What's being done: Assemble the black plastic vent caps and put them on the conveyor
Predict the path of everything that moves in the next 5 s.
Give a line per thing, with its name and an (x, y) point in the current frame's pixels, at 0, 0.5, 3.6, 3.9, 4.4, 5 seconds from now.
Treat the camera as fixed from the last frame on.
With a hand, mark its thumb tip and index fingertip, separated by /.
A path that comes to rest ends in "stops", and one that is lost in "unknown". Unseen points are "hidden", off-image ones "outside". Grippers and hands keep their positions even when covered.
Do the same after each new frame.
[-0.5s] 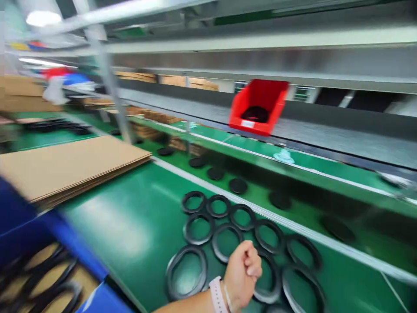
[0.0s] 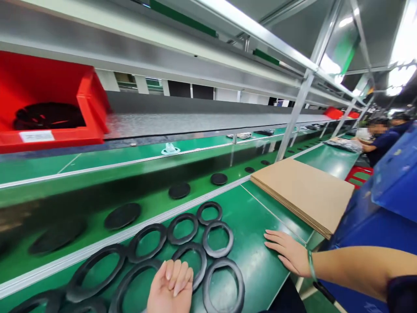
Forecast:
black plastic vent ring: (189, 264) (189, 264) (210, 246) (209, 247) stops
black plastic vent flap insert: hidden hidden (234, 176) (223, 189) (207, 237) (206, 241)
left hand: (170, 258)/(166, 281) (178, 260)/(175, 281) (216, 256)/(206, 252) (217, 256)/(206, 251) (215, 256)/(202, 248) (215, 258)/(203, 251)
right hand: (280, 254)/(265, 244) (282, 254)/(268, 243) (233, 175)/(235, 175) (222, 188)/(222, 187) (212, 234)/(209, 238) (213, 236)/(209, 243)

